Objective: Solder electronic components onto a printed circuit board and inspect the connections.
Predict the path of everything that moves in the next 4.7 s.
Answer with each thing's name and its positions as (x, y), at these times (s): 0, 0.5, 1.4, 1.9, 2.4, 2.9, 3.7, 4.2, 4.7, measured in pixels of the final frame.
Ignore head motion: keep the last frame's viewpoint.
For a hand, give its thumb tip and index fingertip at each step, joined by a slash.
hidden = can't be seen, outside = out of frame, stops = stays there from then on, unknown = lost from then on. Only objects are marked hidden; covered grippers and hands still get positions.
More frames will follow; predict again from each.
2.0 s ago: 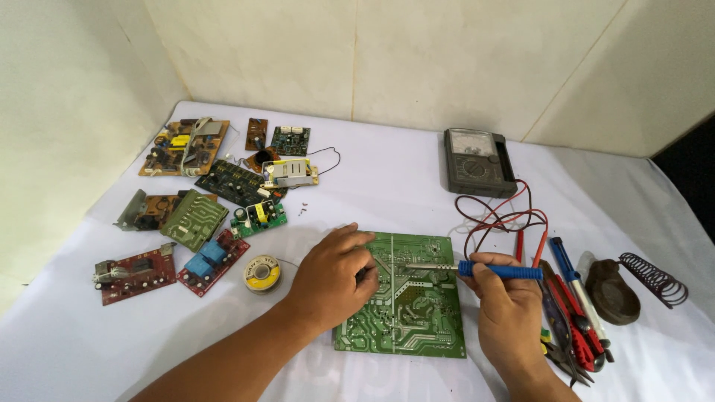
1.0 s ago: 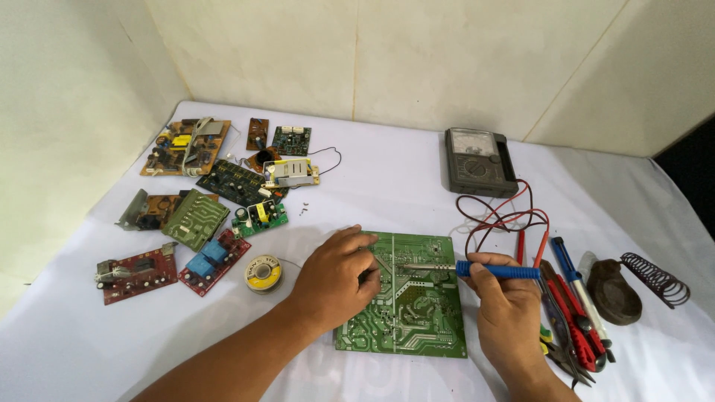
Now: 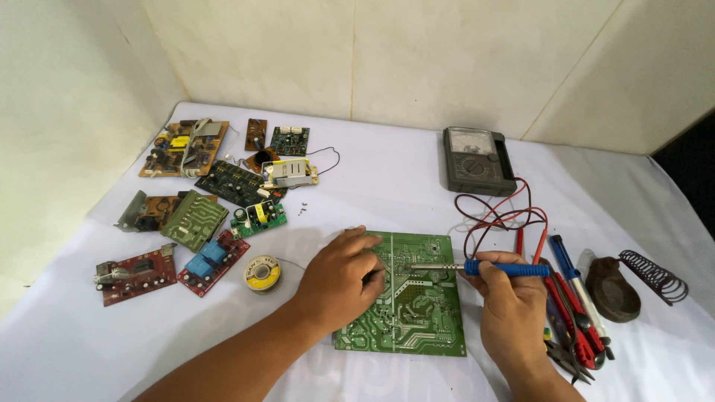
large green circuit board: (400, 295) (400, 295) (400, 295) (400, 295) (400, 295) (400, 295) (394, 286) (399, 287) (419, 317)
blue soldering iron: (481, 268) (483, 267) (496, 266) (488, 267) (488, 268) (497, 256) (493, 251) (497, 255) (500, 253)
left hand: (379, 272)/(374, 275) (382, 271)/(377, 277) (385, 271)/(377, 277) (386, 271)/(380, 278) (387, 272)/(382, 277) (365, 248)/(367, 246) (326, 217)/(329, 221) (323, 215)/(326, 219) (350, 244)/(354, 251)
right hand: (488, 262)/(478, 259) (490, 261)/(482, 259) (504, 260)/(495, 257) (496, 260)/(486, 259) (496, 261)/(486, 260) (508, 252)/(499, 251) (505, 247)/(498, 245) (509, 252)/(499, 249) (513, 250)/(500, 251)

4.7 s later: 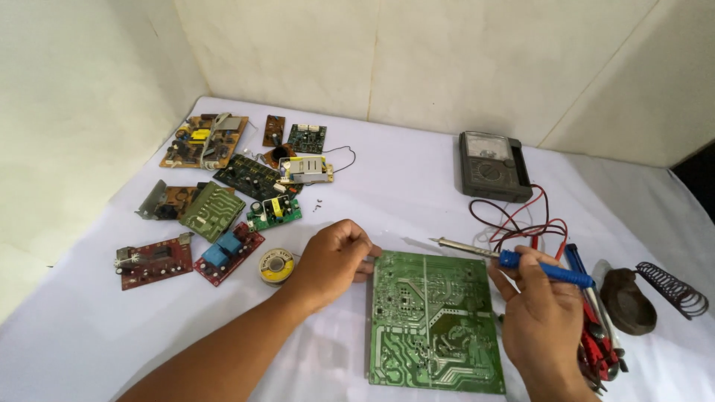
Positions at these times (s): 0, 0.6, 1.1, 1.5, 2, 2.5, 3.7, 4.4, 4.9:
blue soldering iron: (517, 260) (478, 270) (466, 277) (464, 280) (467, 280) (466, 278) (464, 279) stops
left hand: (366, 244)/(370, 251) (353, 268)/(354, 272) (362, 273)/(357, 275) (357, 279)/(355, 282) stops
right hand: (531, 258)/(518, 259) (491, 268)/(479, 261) (474, 273)/(460, 269) (471, 276)/(458, 276) (474, 275)/(461, 277) (473, 273)/(461, 272) (473, 275)/(459, 278) (468, 275)/(458, 273) (466, 275)/(467, 317)

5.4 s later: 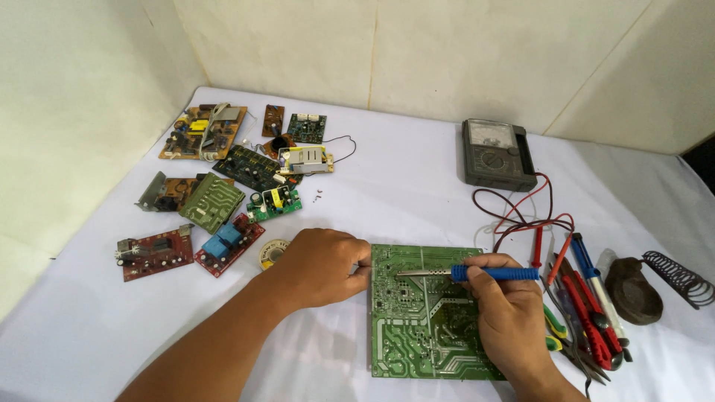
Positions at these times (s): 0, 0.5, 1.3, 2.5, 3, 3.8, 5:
blue soldering iron: (468, 272) (464, 271) (504, 266) (492, 269) (477, 258) (477, 260) (469, 264)
left hand: (357, 272)/(356, 276) (358, 270)/(355, 273) (384, 267)/(380, 267) (368, 240)/(369, 241) (366, 261)/(363, 261) stops
right hand: (477, 267)/(467, 266) (472, 266)/(458, 270) (494, 271)/(489, 268) (485, 270)/(482, 273) (484, 253)/(478, 249) (486, 253)/(477, 251) (476, 257)/(466, 258)

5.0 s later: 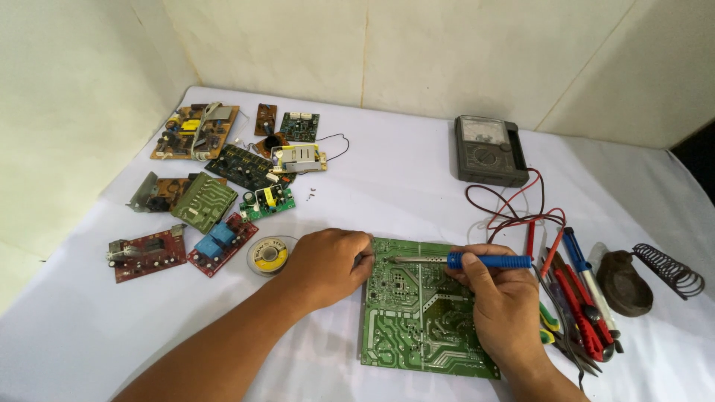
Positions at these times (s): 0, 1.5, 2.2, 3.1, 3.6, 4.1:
blue soldering iron: (464, 260) (463, 262) (465, 262) (466, 261) outside outside
left hand: (365, 260)/(359, 264) (365, 262)/(361, 264) (364, 265)/(359, 265) (365, 264)/(359, 264) (350, 246)/(347, 244) (316, 230)/(315, 233)
right hand: (470, 253)/(461, 255) (470, 254)/(462, 256) (472, 254)/(462, 256) (471, 253)/(459, 257) outside outside

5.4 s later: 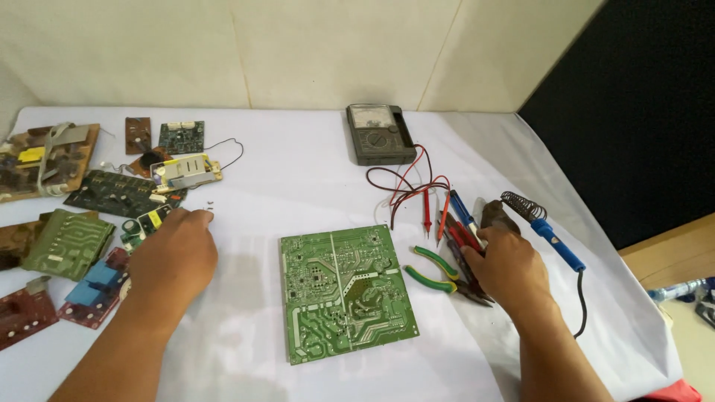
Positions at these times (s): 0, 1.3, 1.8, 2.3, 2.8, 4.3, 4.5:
large green circuit board: (345, 291) (342, 304) (330, 299) (313, 332) (315, 331) (314, 316) (315, 317)
red utility knife: (467, 240) (349, 257) (359, 259) (330, 285) (331, 282) (357, 249) (349, 263)
left hand: (187, 241)/(208, 220) (315, 282)/(307, 238) (298, 284)/(300, 237) (293, 292)/(308, 245) (325, 289)/(312, 245) (314, 271)/(292, 227) (317, 292)/(297, 229)
right hand: (469, 250)/(480, 238) (356, 264)/(349, 238) (352, 279)/(357, 232) (337, 295)/(325, 251) (339, 292)/(326, 253) (358, 253)/(356, 231) (349, 272)/(343, 244)

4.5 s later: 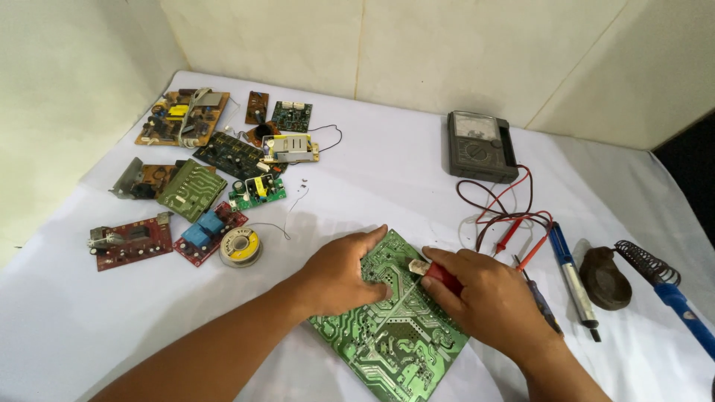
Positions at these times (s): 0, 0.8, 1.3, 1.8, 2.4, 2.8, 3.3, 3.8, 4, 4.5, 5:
large green circuit board: (391, 318) (384, 340) (376, 346) (378, 346) (378, 345) (379, 345) stops
red utility knife: (438, 274) (425, 281) (417, 291) stops
left hand: (392, 293)/(382, 224) (399, 312)/(400, 252) (400, 295)/(391, 257) (402, 294)/(393, 258) (401, 293)/(391, 258) (401, 294)/(391, 256) (395, 303)/(396, 273) (404, 294)/(396, 263) (404, 288)/(395, 262) (403, 289)/(392, 266) (403, 288)/(380, 285)
right hand: (428, 283)/(427, 251) (421, 292)/(420, 253) (413, 303)/(407, 268) (416, 302)/(408, 268) (414, 300)/(409, 268) stops

